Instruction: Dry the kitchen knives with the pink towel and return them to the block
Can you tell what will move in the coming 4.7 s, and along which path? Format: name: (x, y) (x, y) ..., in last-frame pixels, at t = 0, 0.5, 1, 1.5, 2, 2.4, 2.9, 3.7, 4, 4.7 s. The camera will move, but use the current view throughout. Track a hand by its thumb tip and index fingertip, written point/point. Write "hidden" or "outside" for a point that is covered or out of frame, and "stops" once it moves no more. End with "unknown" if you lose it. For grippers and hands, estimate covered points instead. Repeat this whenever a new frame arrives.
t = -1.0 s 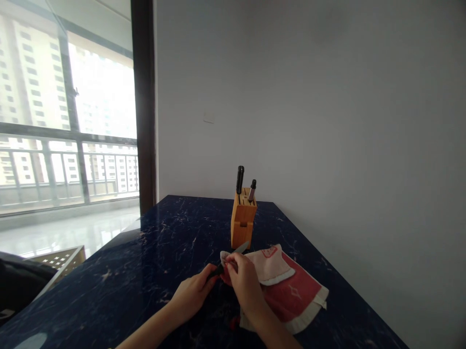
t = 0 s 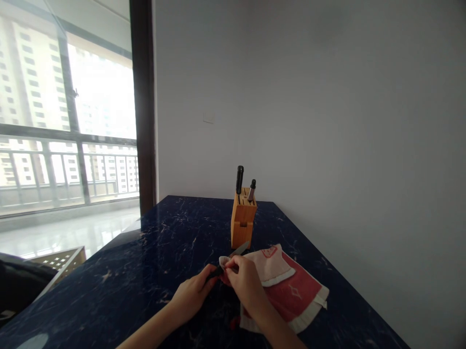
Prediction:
right hand: (231, 267)/(226, 271) (231, 268)/(227, 271) (230, 269)/(226, 270) (233, 264)/(228, 262) (251, 245)/(250, 244) (237, 257)/(235, 256) (231, 268)/(226, 269) (249, 246)/(247, 246) (251, 244)/(250, 244) (230, 266)/(225, 265)

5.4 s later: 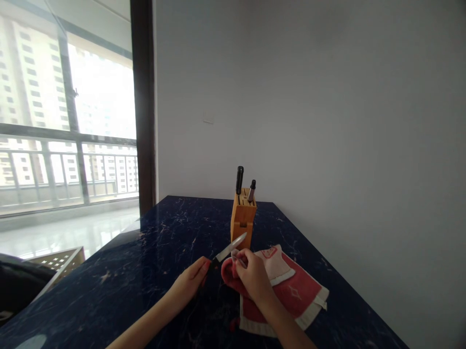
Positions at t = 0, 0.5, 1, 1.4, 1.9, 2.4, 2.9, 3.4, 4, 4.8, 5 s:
left hand: (210, 264)/(212, 273) (213, 270)/(210, 277) (215, 275)/(219, 277) (215, 278)/(219, 275) (215, 279)/(219, 278) (215, 278)/(217, 281) (215, 279)/(219, 278) (215, 279)/(218, 278) (215, 274)/(217, 278) (216, 277)/(219, 278) (216, 278)/(219, 276)
right hand: (238, 259)/(235, 259) (238, 257)/(236, 256) (228, 264)/(222, 263) (228, 267)/(224, 268) (228, 267)/(224, 270) (229, 269)/(225, 272) (229, 269)/(224, 272) (229, 268)/(225, 271) (233, 265)/(230, 267) (229, 268)/(224, 269) (229, 268)/(224, 269)

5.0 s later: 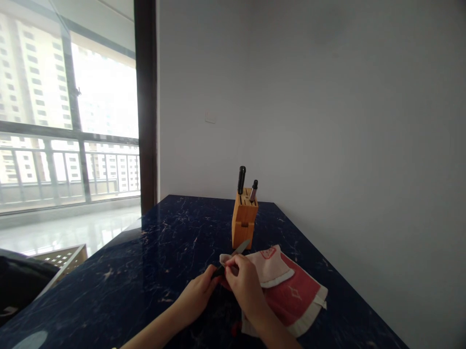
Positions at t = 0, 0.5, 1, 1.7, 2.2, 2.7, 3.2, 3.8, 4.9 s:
black-handled kitchen knife: (225, 264) (225, 264) (225, 264) (227, 267) (227, 267) (227, 266) (224, 262) (197, 246) (206, 254)
left hand: (218, 277)/(221, 275) (218, 278)/(221, 277) (218, 277)/(221, 277) (219, 279)/(222, 279) (220, 278)/(222, 279) (219, 278)/(221, 280) (218, 276)/(220, 277) (208, 257)/(208, 254) (205, 252)/(205, 255)
right hand: (232, 267)/(227, 268) (231, 268)/(227, 271) (231, 268)/(227, 271) (245, 253)/(243, 253) (248, 246)/(247, 248) (248, 244)/(247, 246) (230, 263)/(225, 261) (232, 262)/(226, 254) (230, 272)/(230, 262)

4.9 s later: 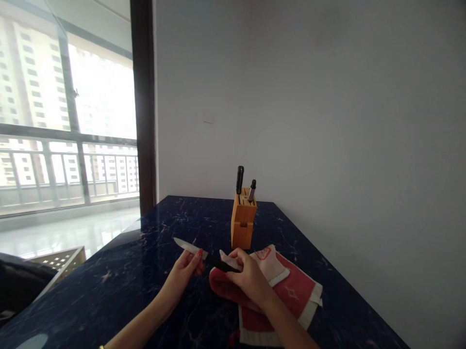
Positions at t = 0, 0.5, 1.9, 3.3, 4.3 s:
black-handled kitchen knife: (204, 255) (196, 252) (212, 263) stops
left hand: (203, 252)/(203, 256) (197, 253)/(197, 254) (211, 263)/(215, 270) (209, 262)/(211, 266) (209, 263)/(213, 266)
right hand: (229, 272)/(228, 263) (244, 251)/(245, 249) (232, 263)/(229, 264) (235, 260)/(233, 262) (232, 266)/(228, 267)

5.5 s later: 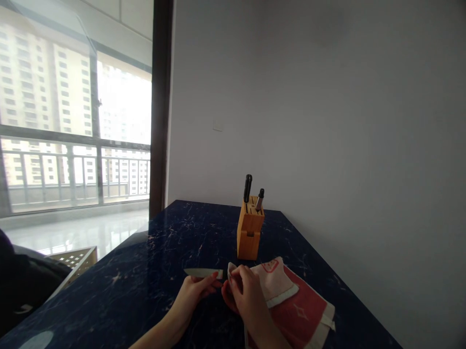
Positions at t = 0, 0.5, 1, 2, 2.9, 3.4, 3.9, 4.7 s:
right hand: (236, 278)/(232, 281) (238, 278)/(233, 278) (235, 280)/(230, 283) (235, 280)/(228, 277) (238, 280)/(230, 276) (241, 275)/(236, 272) (238, 277)/(232, 274) (237, 276)/(231, 273)

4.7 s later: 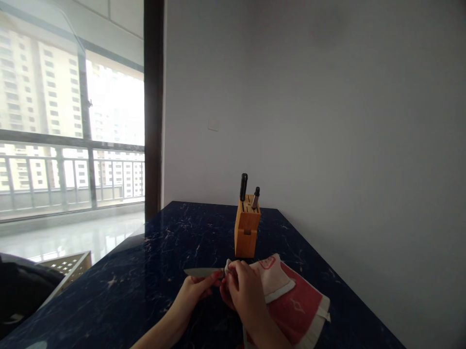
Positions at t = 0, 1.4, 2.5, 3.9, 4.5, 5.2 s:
black-handled kitchen knife: (220, 273) (219, 273) (209, 266) (220, 262) (205, 268) (203, 268)
left hand: (218, 273)/(222, 274) (218, 272)/(222, 278) (206, 264)/(210, 276) (215, 270)/(213, 258) (209, 266)/(213, 266) (208, 265)/(211, 265)
right hand: (234, 274)/(228, 272) (233, 276)/(227, 275) (249, 262)/(245, 261) (233, 281)/(232, 286) (234, 271)/(230, 283) (232, 284)/(227, 285)

